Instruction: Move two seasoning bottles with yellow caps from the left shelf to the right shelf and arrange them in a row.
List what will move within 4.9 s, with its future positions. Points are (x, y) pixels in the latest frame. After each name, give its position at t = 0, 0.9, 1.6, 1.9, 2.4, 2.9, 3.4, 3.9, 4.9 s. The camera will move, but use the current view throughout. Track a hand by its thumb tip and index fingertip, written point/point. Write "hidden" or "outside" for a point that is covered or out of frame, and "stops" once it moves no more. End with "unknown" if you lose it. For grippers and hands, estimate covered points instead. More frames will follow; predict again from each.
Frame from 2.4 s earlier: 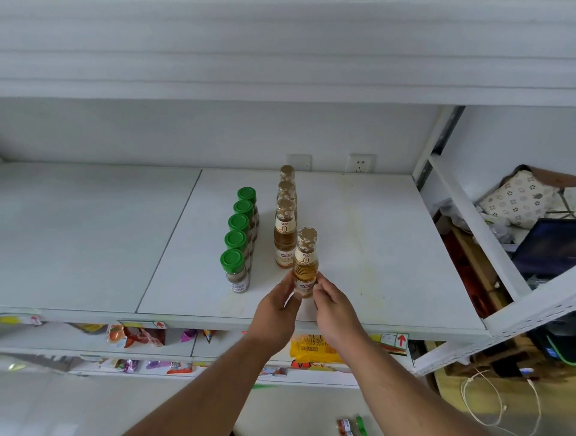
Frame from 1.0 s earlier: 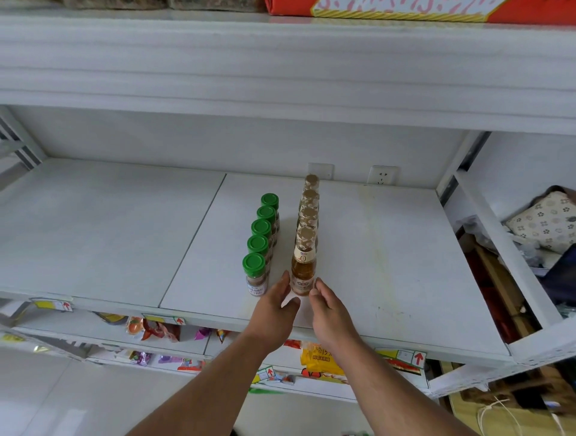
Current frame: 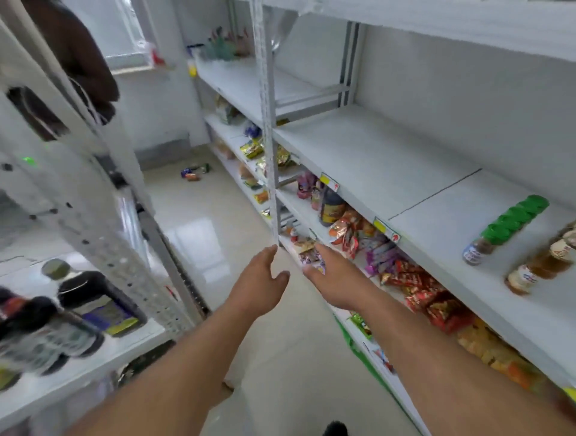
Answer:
left hand: (286, 269)/(272, 243) outside outside outside outside outside outside outside outside/(40, 425)
right hand: (303, 262)/(314, 239) outside/(34, 435) outside outside outside outside outside outside outside

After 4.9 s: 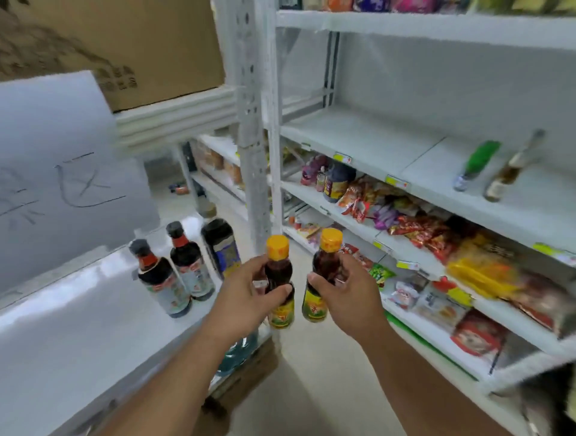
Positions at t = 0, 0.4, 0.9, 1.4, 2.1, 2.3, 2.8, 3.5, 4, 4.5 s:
small yellow-capped seasoning bottle: (279, 280) (433, 249) (479, 203) (525, 185) (564, 180) (566, 178) (567, 176) (559, 179) (561, 170) (569, 159)
small yellow-capped seasoning bottle: (324, 274) (479, 261) (534, 234) (575, 213) outside outside stops
left hand: (289, 285)/(286, 261) (436, 258)/(439, 236) (481, 216)/(487, 201) (525, 199)/(530, 187) (560, 192)/(558, 183) (560, 191)/(556, 182) (558, 192)/(558, 182) (525, 207)/(530, 194) (530, 202)/(537, 189) (534, 203)/(529, 191)
right hand: (310, 274)/(319, 266) (463, 255)/(481, 250) (521, 225)/(537, 223) (563, 204)/outside outside outside outside (554, 202)/(550, 200) (554, 194)/(556, 193) (559, 195)/(560, 195)

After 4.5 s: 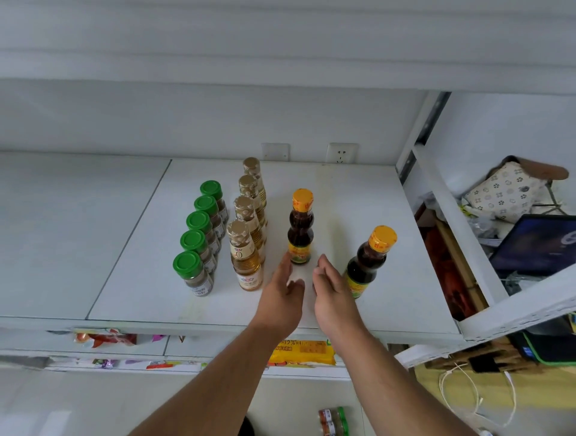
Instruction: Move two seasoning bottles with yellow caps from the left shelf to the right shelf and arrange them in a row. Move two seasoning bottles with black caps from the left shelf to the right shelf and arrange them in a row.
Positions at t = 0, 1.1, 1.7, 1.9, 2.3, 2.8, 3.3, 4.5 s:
small yellow-capped seasoning bottle: (369, 263) (304, 259) (305, 254) stops
left hand: (299, 281)/(287, 253) (291, 305)/(301, 263) (292, 308)/(301, 266) (292, 306)/(301, 265) (291, 303)/(298, 261) (292, 308)/(276, 275) (181, 381)/(148, 346) unknown
right hand: (317, 266)/(320, 250) (317, 283)/(311, 260) (320, 288)/(314, 263) (320, 287)/(314, 262) (319, 285)/(314, 263) (314, 295)/(314, 272) (202, 363)/(217, 317) unknown

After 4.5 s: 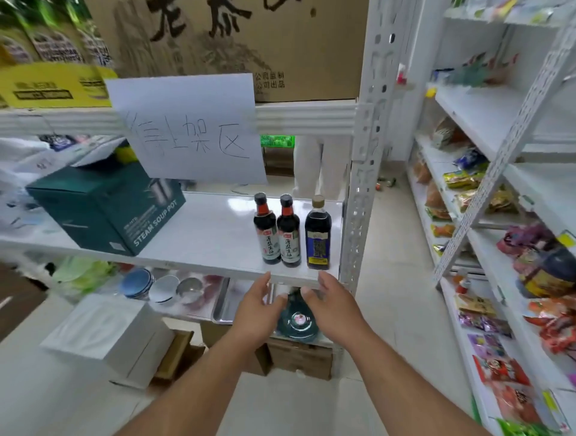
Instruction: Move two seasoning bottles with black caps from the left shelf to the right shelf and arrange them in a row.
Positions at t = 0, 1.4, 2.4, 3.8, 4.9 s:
black-capped soy sauce bottle: (266, 230) (259, 221) (254, 225) outside hidden
black-capped soy sauce bottle: (289, 232) (282, 225) (275, 228) hidden hidden
left hand: (284, 294)/(273, 271) (264, 239)/(259, 215) (262, 238)/(262, 221) outside unknown
right hand: (302, 284)/(314, 268) (279, 243)/(294, 230) (263, 238)/(283, 231) unknown

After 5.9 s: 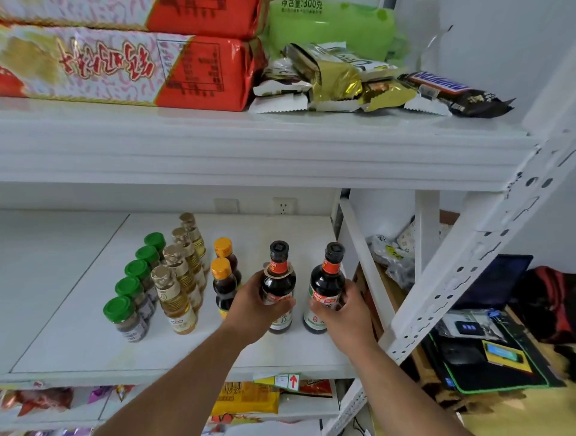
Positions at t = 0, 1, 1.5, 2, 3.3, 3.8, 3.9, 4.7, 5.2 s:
black-capped soy sauce bottle: (278, 287) (284, 288) (280, 281) (276, 256) (275, 249) stops
black-capped soy sauce bottle: (325, 289) (325, 287) (325, 287) (325, 287) (322, 288) (293, 288) (285, 287) (278, 287) (274, 283)
left hand: (292, 302)/(282, 277) (267, 318)/(266, 302) (274, 312)/(270, 291) (271, 286)/(258, 272) (317, 327)/(317, 299) (289, 330)/(291, 292) (282, 330)/(287, 293) (270, 339)/(278, 296) (267, 332)/(273, 292)
right hand: (307, 301)/(327, 280) (293, 322)/(293, 306) (290, 305)/(292, 294) (285, 281)/(292, 272) (349, 311)/(344, 302) (305, 306)/(293, 300) (297, 306)/(288, 299) (291, 308)/(283, 300) (285, 305)/(279, 296)

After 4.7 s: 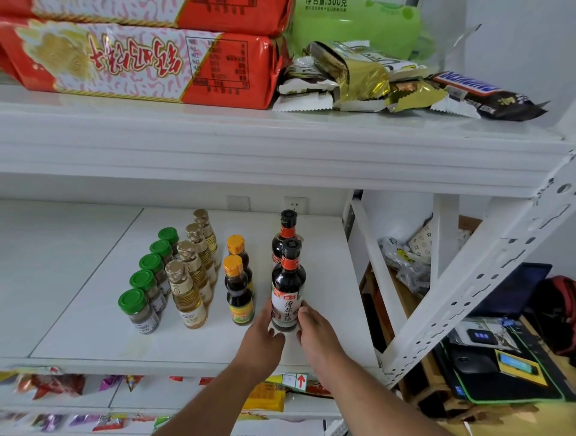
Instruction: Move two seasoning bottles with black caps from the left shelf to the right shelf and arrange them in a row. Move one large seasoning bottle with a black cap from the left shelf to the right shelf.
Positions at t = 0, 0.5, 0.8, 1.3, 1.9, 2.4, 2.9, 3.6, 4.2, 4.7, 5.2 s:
black-capped soy sauce bottle: (288, 286) (284, 282) (285, 282) (285, 282) (278, 272) (278, 272) hidden hidden hidden hidden hidden
left hand: (279, 338)/(289, 295) (276, 331)/(284, 291) (276, 331)/(284, 291) (277, 332)/(279, 293) (259, 413)/(225, 382) outside unknown
right hand: (301, 308)/(293, 300) (295, 305)/(289, 295) (296, 304)/(290, 296) (297, 305)/(289, 297) (276, 383)/(277, 364) unknown

